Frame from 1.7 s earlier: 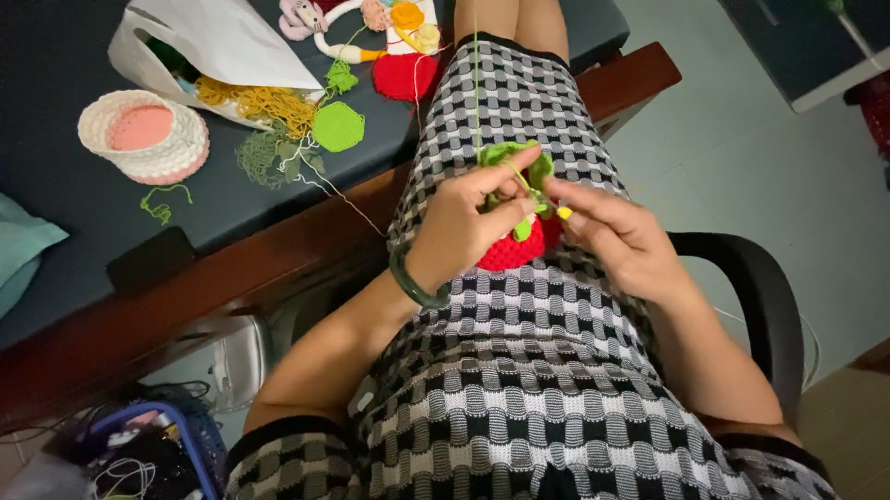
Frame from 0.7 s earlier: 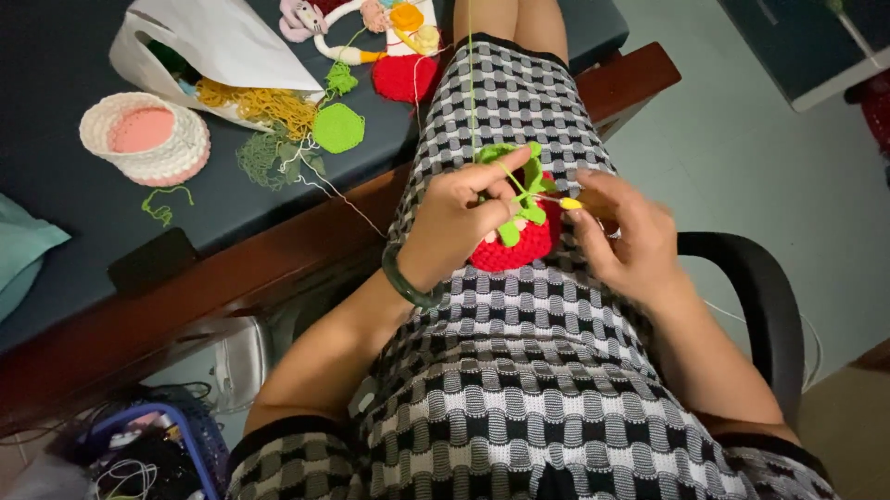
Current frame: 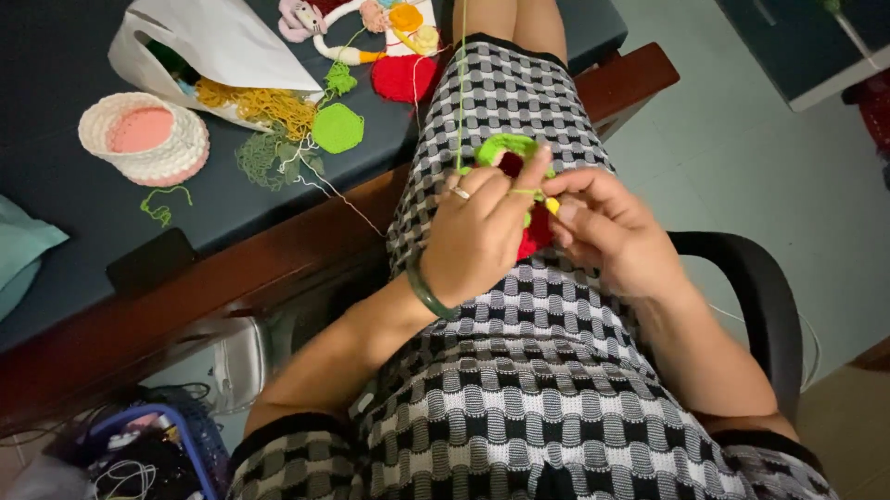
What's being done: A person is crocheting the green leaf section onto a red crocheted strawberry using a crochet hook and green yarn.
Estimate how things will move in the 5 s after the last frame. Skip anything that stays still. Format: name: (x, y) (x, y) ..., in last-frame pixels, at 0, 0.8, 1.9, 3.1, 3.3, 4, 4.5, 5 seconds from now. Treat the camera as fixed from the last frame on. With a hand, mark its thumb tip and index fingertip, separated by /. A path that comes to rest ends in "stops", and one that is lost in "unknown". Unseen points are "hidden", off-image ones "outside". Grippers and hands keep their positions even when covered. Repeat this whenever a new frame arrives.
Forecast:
red crocheted strawberry with green leaves: (526, 208) (518, 221) (522, 219) (519, 210) (514, 209) (487, 198) stops
yellow-handled crochet hook: (552, 206) (568, 214) (566, 201) (565, 197) (571, 187) (558, 184) (554, 204) (559, 200)
green working yarn strand: (460, 108) (470, 106) (475, 103) (442, 97) (450, 95) (433, 96) stops
left hand: (519, 195)/(543, 154) (505, 207)/(527, 162) (521, 215)/(528, 159) (497, 190)/(529, 143) (499, 192)/(536, 141) (478, 194)/(503, 163) stops
right hand: (564, 205)/(544, 182) (576, 215)/(561, 172) (572, 209)/(575, 172) (576, 205)/(547, 175) (584, 196)/(556, 165) (569, 193)/(547, 165) (566, 215)/(523, 195) (570, 213)/(530, 195)

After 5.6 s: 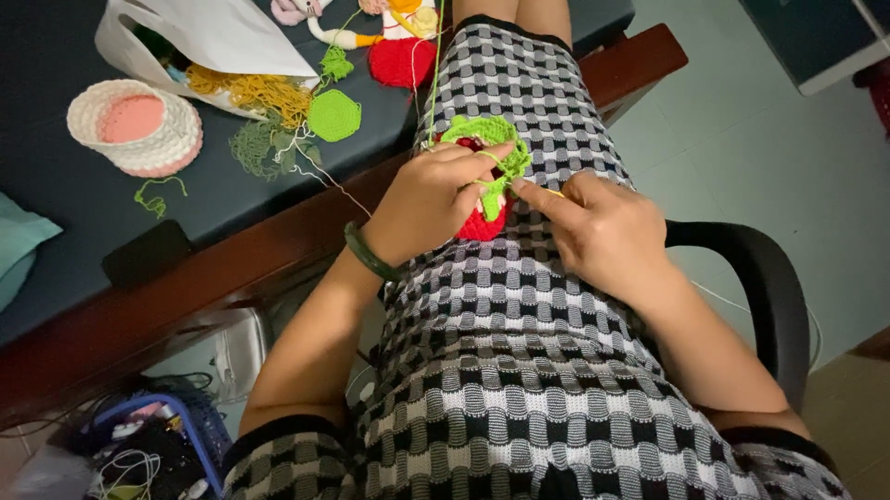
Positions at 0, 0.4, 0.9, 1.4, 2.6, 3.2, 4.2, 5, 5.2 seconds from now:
red crocheted strawberry with green leaves: (489, 189) (490, 188) (493, 188) (488, 167) (497, 196) (497, 195) (498, 210) (497, 221) (497, 222)
yellow-handled crochet hook: (555, 193) (553, 197) (549, 201) (534, 199) (533, 186) (542, 198) (557, 189) (551, 202) (548, 200)
green working yarn strand: (435, 83) (436, 82) (441, 85) (456, 82) (445, 80) (441, 77) (482, 81) (488, 86) (488, 88)
left hand: (483, 186)/(508, 168) (483, 188)/(509, 163) (479, 195)/(514, 162) (492, 192)/(514, 160) (484, 183)/(512, 114) (484, 185)/(517, 117) (528, 206)/(500, 77) (522, 238)/(526, 103) (517, 235)/(527, 106)
right hand: (563, 210)/(524, 186) (561, 213)/(521, 193) (561, 218)/(522, 195) (539, 214)/(522, 186) (555, 196)/(538, 189) (558, 205)/(545, 202) (552, 200)/(553, 189) (564, 207)/(554, 203) (565, 197)/(557, 203)

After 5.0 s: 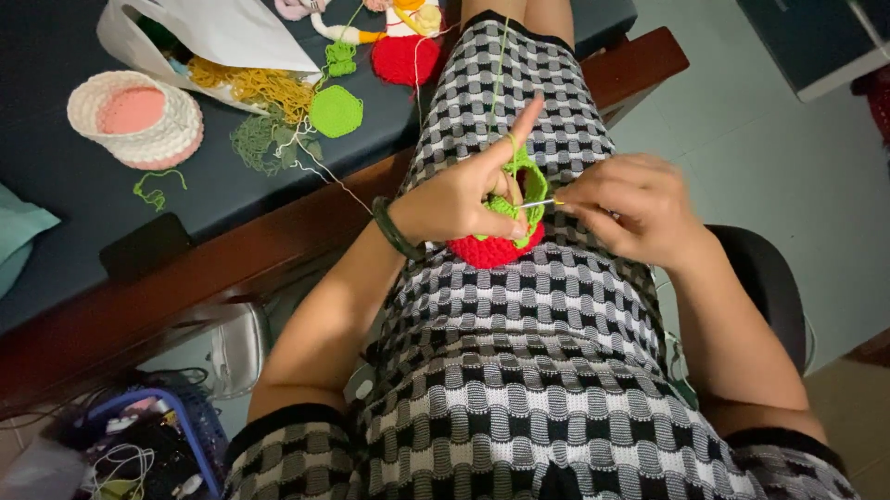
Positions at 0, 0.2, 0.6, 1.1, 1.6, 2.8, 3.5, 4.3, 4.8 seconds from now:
red crocheted strawberry with green leaves: (502, 219) (502, 220) (503, 224) (505, 212) (500, 200) (513, 201) (516, 204) (523, 199) (524, 203)
yellow-handled crochet hook: (556, 201) (553, 200) (557, 207) (547, 195) (538, 193) (538, 200) (555, 199) (547, 199) (539, 204)
green working yarn strand: (496, 83) (496, 85) (497, 93) (488, 77) (450, 73) (470, 77) (470, 81) (450, 70) (479, 74)
left hand: (526, 237)/(533, 102) (522, 234)/(535, 104) (520, 246)/(553, 116) (535, 202)/(529, 83) (493, 194)/(503, 123) (516, 201)/(504, 141) (506, 206)/(519, 148) (505, 188)/(525, 139) (514, 201)/(537, 141)
right hand: (569, 207)/(559, 203) (571, 197)/(562, 202) (595, 196)/(569, 210) (550, 204)/(536, 198) (539, 202)/(520, 186) (536, 204)/(532, 177) (552, 205)/(560, 175) (553, 204)/(533, 180) (544, 210)/(530, 192)

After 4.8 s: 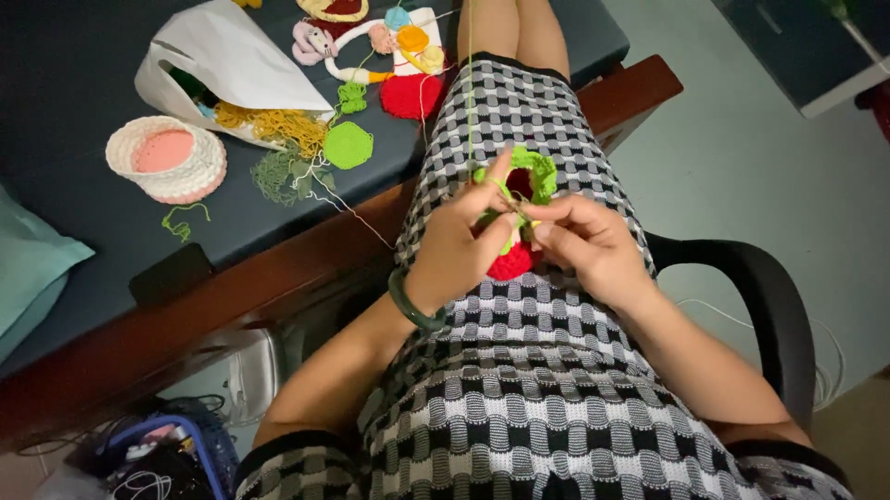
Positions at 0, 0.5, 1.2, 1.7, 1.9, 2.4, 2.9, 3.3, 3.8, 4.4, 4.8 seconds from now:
red crocheted strawberry with green leaves: (517, 222) (514, 219) (512, 223) (512, 226) (515, 198) (512, 225) stops
yellow-handled crochet hook: (534, 224) (538, 219) (534, 217) (536, 233) (532, 226) (545, 225) (538, 242) (537, 220) (553, 226) (540, 224) (551, 235)
left hand: (509, 221)/(526, 165) (509, 223)/(515, 208) (497, 226)/(506, 225) (506, 227)/(525, 181) (504, 220)/(519, 177) (498, 230)/(504, 237) (497, 241)/(514, 239) (504, 220)/(513, 189) (501, 233)/(509, 237) (493, 232)/(521, 202) (501, 229)/(527, 185)
right hand: (539, 229)/(526, 212) (538, 226)/(540, 195) (542, 231)/(534, 225) (541, 238)/(519, 218) (540, 227)/(524, 212) (545, 228)/(547, 204) (547, 247)/(520, 221) (545, 224)/(543, 201) (553, 227)/(550, 200) (554, 237)/(539, 211) (553, 242)/(533, 214)

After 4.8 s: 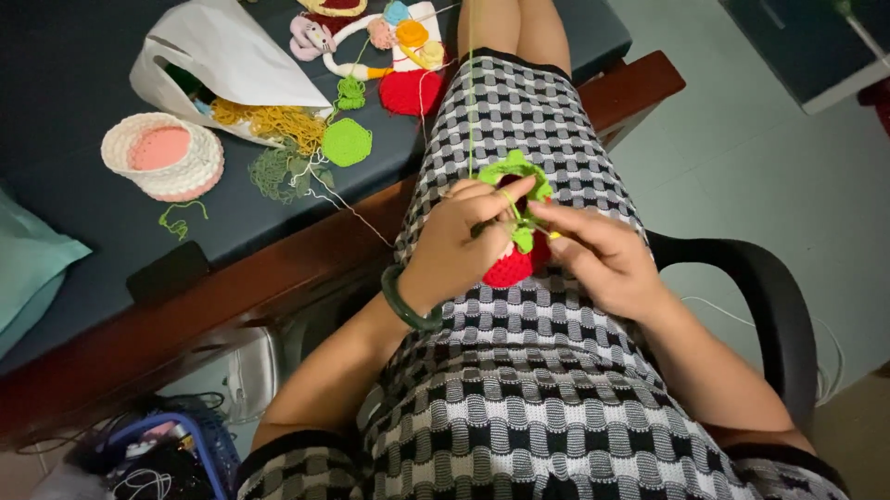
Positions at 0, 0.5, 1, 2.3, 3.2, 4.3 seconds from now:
red crocheted strawberry with green leaves: (516, 231) (522, 225) (516, 227) (516, 225) (511, 228) (507, 180)
yellow-handled crochet hook: (553, 235) (549, 225) (555, 221) (546, 218) (548, 229) (544, 147)
green working yarn strand: (471, 111) (463, 110) (470, 109) (474, 109) (470, 108) (458, 51)
left hand: (503, 228)/(529, 184) (517, 215)/(533, 173) (512, 227)/(523, 219) (517, 222)/(522, 172) (512, 224)/(521, 176) (522, 135)/(516, 144)
right hand: (556, 242)/(535, 213) (556, 229)/(535, 211) (554, 226)/(563, 193) (547, 227)/(551, 195) (555, 237)/(525, 211) (554, 153)/(520, 131)

